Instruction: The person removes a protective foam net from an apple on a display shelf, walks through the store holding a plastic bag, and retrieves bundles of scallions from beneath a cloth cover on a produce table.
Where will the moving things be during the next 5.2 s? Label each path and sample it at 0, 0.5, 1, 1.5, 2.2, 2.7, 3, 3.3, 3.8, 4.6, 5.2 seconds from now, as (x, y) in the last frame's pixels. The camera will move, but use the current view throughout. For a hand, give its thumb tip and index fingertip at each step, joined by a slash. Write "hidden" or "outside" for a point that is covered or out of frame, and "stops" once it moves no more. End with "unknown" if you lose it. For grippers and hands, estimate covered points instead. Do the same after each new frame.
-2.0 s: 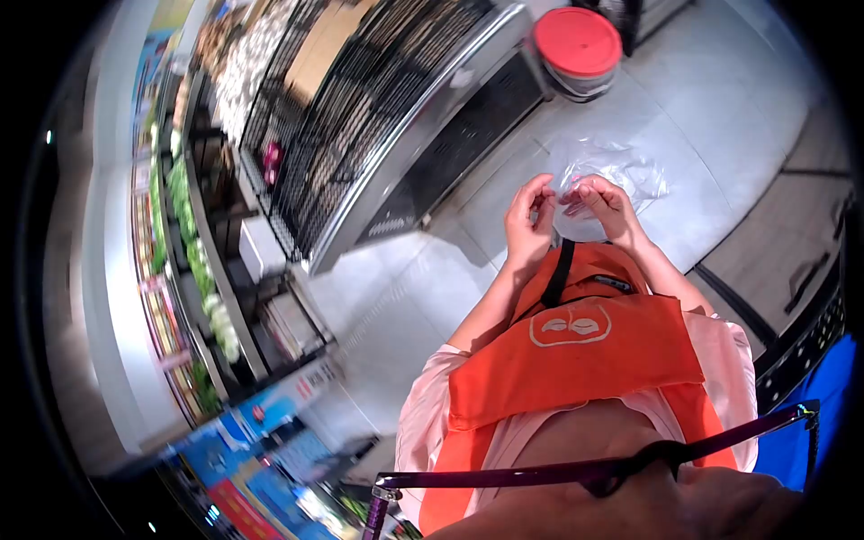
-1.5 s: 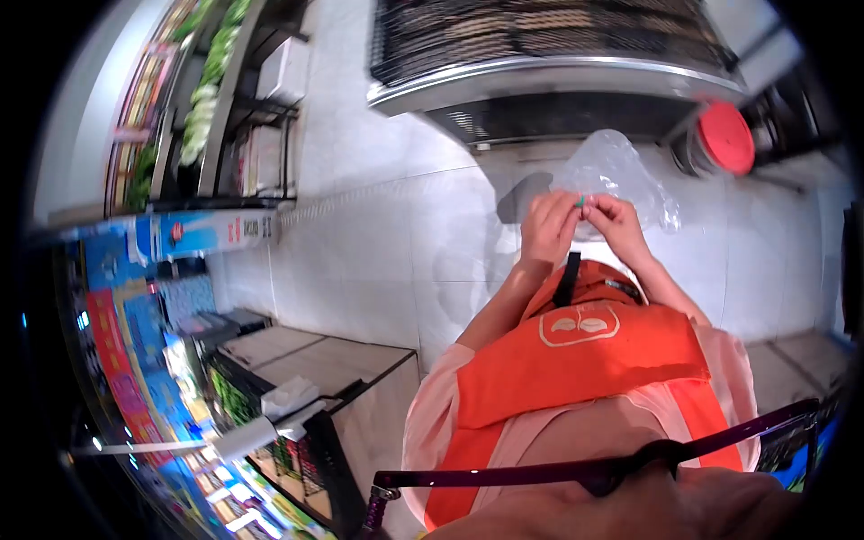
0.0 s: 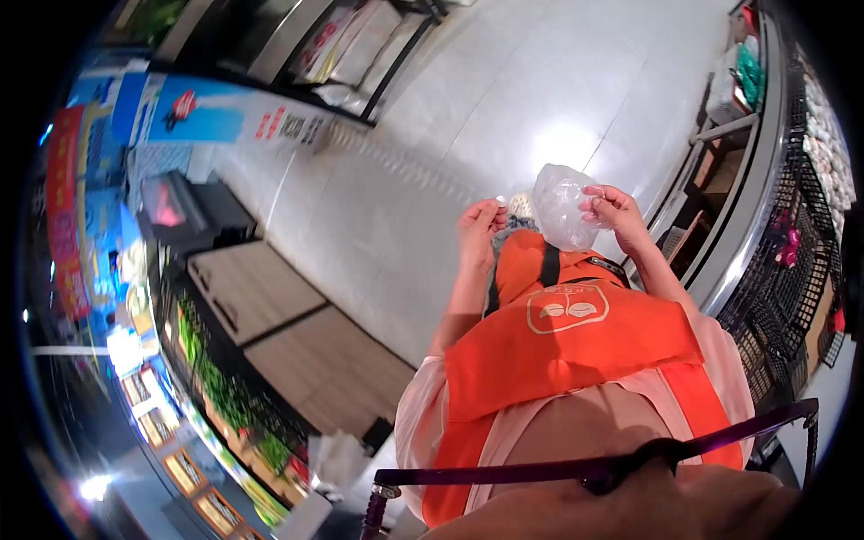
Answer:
clear plastic bag: (564, 207) (585, 56) outside outside outside outside outside outside (368, 40) (308, 300) (454, 481)
left hand: (492, 202)/(498, 202) (488, 13)/(491, 15) outside outside outside outside outside (484, 6)/(481, 15) (394, 31)/(360, 56) (332, 279)/(323, 306) (465, 465)/(467, 473)
right hand: (595, 201)/(585, 192) (588, 53)/(584, 53) outside outside outside outside outside outside (370, 28)/(347, 43) (303, 294)/(315, 312) (455, 481)/(465, 481)

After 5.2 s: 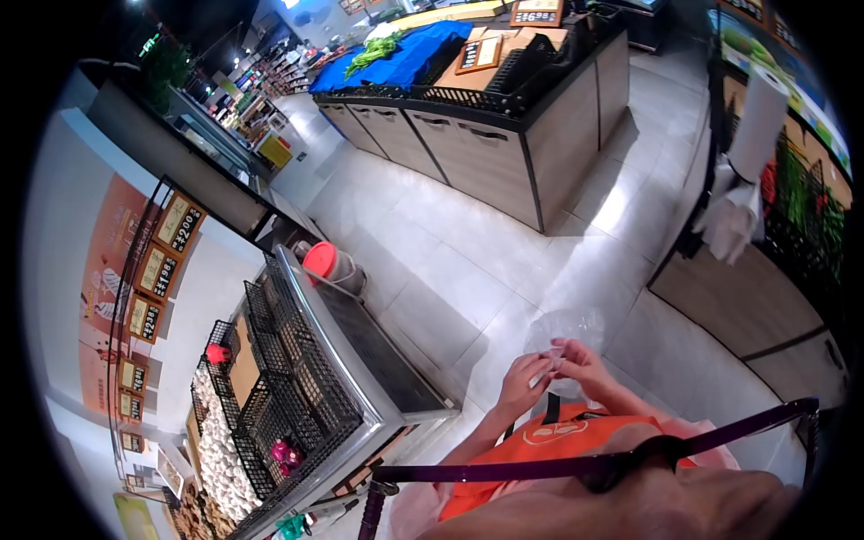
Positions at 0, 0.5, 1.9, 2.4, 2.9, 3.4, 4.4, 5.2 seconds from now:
clear plastic bag: (567, 344) (501, 165) (303, 78) (323, 98) (336, 80) (345, 76) (328, 86) (329, 84)
bunch of water spinach: (373, 51) (373, 51) (373, 51) (373, 51) (373, 49) (372, 51) (346, 28) (370, 59)
left hand: (553, 375)/(551, 360) (403, 124)/(397, 115) (274, 82)/(269, 80) (321, 95)/(325, 93) (341, 76)/(344, 69) (355, 68)/(358, 60) (334, 81)/(337, 74) (332, 80)/(335, 77)
right hand: (560, 364)/(554, 343) (489, 146)/(500, 140) (310, 67)/(309, 64) (321, 76)/(321, 73) (375, 49)/(372, 42) (371, 51)/(366, 43) (338, 21)/(336, 18) (360, 47)/(355, 38)

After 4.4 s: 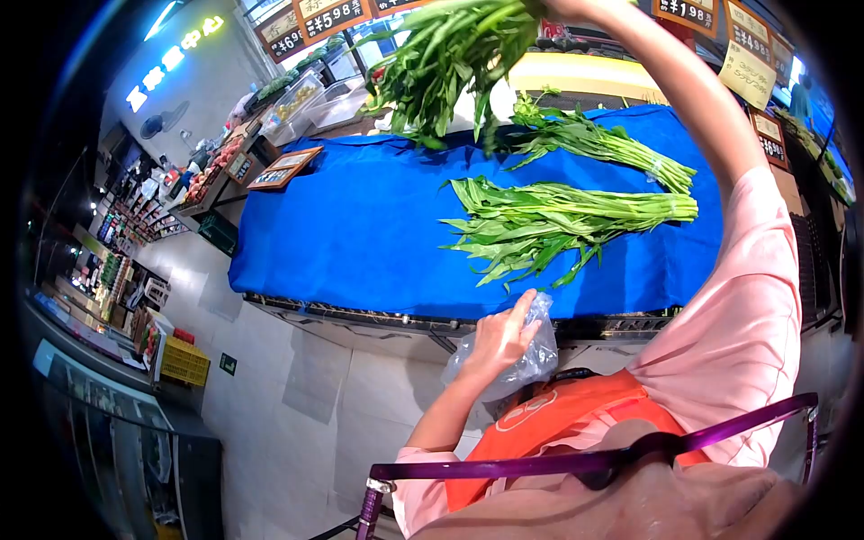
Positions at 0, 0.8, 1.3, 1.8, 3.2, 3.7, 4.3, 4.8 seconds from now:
clear plastic bag: (510, 354) (523, 345) (278, 420) (231, 406) (159, 311) (161, 300) (172, 275) (187, 277)
bunch of water spinach: (459, 47) (556, 193) (564, 182) stops
left hand: (537, 323)/(532, 289) (522, 320)/(511, 301) (264, 413)/(267, 411) (235, 403)/(236, 404) (157, 312)/(156, 311) (152, 306)/(152, 305) (170, 273)/(172, 270) (185, 273)/(188, 271)
right hand: outside (631, 167)/(614, 118) (311, 392)/(285, 363) (231, 395)/(225, 392) (164, 302)/(163, 304) (164, 293)/(166, 293) (170, 279)/(173, 281) (186, 284)/(188, 281)

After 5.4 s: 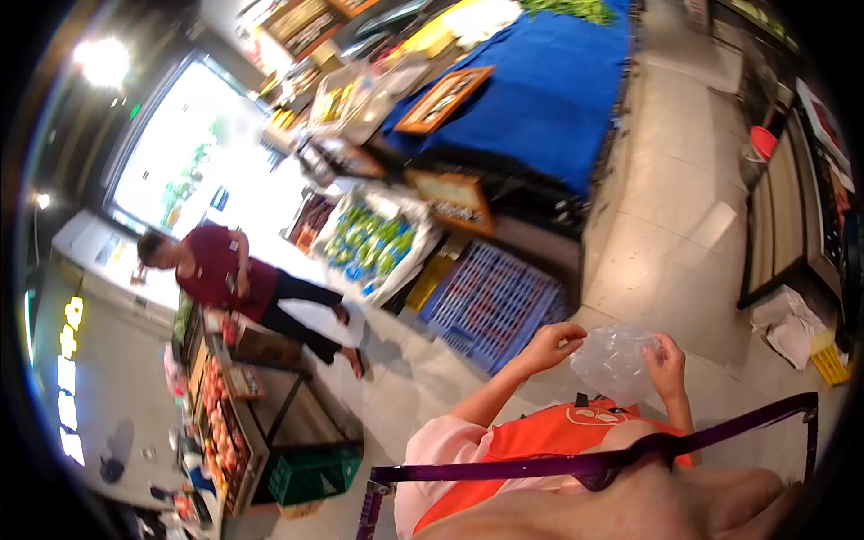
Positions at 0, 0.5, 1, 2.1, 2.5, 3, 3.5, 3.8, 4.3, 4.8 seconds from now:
clear plastic bag: (617, 360) (722, 219) hidden (638, 53) (641, 46) (642, 56) (632, 46) (626, 39) (633, 27) (633, 23)
blue cloth cover: (540, 88) (540, 88) (540, 88) (540, 88) (561, 76) (532, 58) (545, 60) (535, 70) (539, 72) (535, 78)
left hand: (580, 342)/(584, 334) (650, 137)/(649, 132) (672, 47)/(672, 45) (520, 34)/(507, 34) (625, 52)/(610, 46) (588, 14)/(586, 11) (608, 18)/(605, 13) (594, 56)/(592, 55) (582, 65)/(576, 68) (584, 51)/(576, 56)
right hand: (648, 349)/(654, 337) (725, 195)/(725, 190) (738, 115)/(738, 118) (639, 43)/(638, 45) (623, 43)/(628, 48) (623, 42)/(617, 42) (593, 26)/(586, 27) (594, 20)/(584, 20) (608, 16)/(605, 18) (607, 10)/(608, 15)

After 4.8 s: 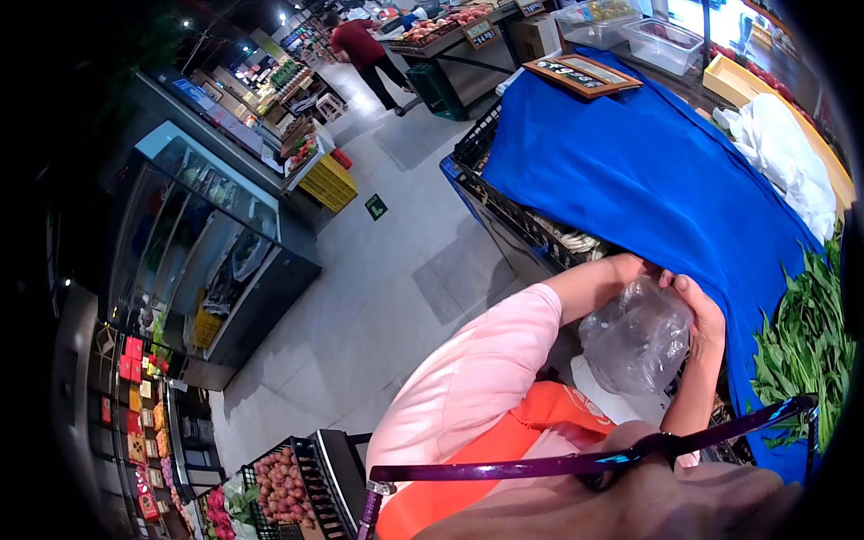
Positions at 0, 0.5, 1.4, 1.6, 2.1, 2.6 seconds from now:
clear plastic bag: (637, 337) (619, 341) (344, 242) (332, 232) (326, 190) (333, 136)
blue cloth cover: (661, 196) (647, 172) (613, 157) (613, 157) (613, 157) hidden
bundle of scallions: hidden (559, 274) (306, 232) (316, 212) (311, 177) (317, 130)
bundle of scallions: hidden (561, 278) (304, 229) (318, 210) (328, 167) (334, 116)
left hand: (668, 258)/(665, 244) (552, 289)/(570, 271) (307, 242)/(307, 228) (319, 213)/(323, 209) (311, 175)/(317, 177) (318, 129)/(320, 131)
right hand: (678, 274)/(669, 276) (712, 260)/(702, 260) (321, 229)/(325, 237) (322, 210)/(325, 214) (333, 169)/(332, 176) (340, 116)/(342, 122)

